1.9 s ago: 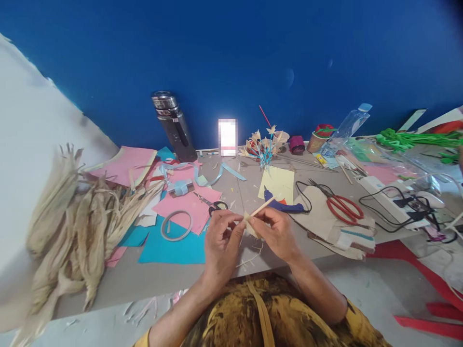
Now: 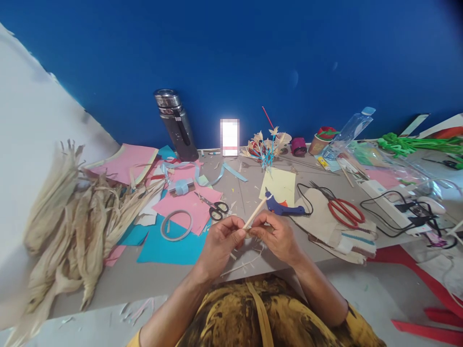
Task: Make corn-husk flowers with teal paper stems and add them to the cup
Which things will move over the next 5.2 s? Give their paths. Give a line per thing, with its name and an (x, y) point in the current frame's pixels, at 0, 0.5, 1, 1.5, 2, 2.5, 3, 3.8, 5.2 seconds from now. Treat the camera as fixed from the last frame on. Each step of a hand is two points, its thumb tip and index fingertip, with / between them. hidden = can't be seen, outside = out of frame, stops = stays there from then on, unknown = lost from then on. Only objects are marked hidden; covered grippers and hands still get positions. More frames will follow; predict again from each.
thin pale stick-like husk strip: (255, 213) (252, 211) (250, 208) (203, 203) (220, 207) (223, 210) (215, 210) (175, 220) (208, 217)
wide corn husk strip: (247, 234) (243, 233) (241, 234) (242, 226) (244, 225) (250, 234) (243, 229) (215, 233) (234, 232)
small corn husk piece: hidden hidden hidden hidden hidden hidden (256, 232) (283, 186) hidden
left hand: (248, 229)/(244, 233) (238, 225)/(241, 232) (236, 224)/(241, 232) (222, 216)/(226, 213) (246, 225)/(238, 229) (246, 224)/(240, 231) (240, 220)/(237, 226) (213, 229)/(210, 231) (239, 233)/(230, 239)
right hand: (249, 227)/(254, 231) (244, 227)/(251, 231) (243, 227)/(248, 231) (250, 223)/(254, 229) (250, 226)/(251, 229) (251, 221)/(254, 226) (254, 213)/(257, 220) (288, 169)/(290, 169) (256, 192)/(242, 204)

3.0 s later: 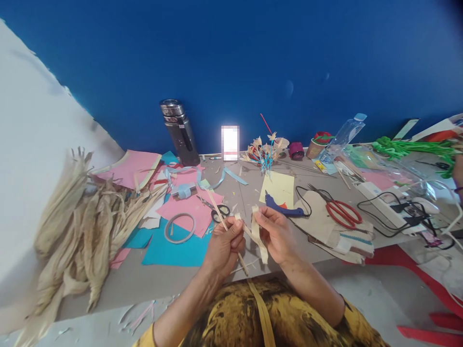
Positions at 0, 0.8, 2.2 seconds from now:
thin pale stick-like husk strip: (218, 212) (181, 221) (212, 219)
wide corn husk strip: (245, 229) (218, 233) (237, 233)
small corn husk piece: (258, 232) (282, 189) hidden
left hand: (242, 221)/(239, 227) (217, 229)/(214, 232) (241, 233)/(233, 240)
right hand: (256, 214)/(258, 221) (287, 172)/(288, 173) (257, 194)/(244, 206)

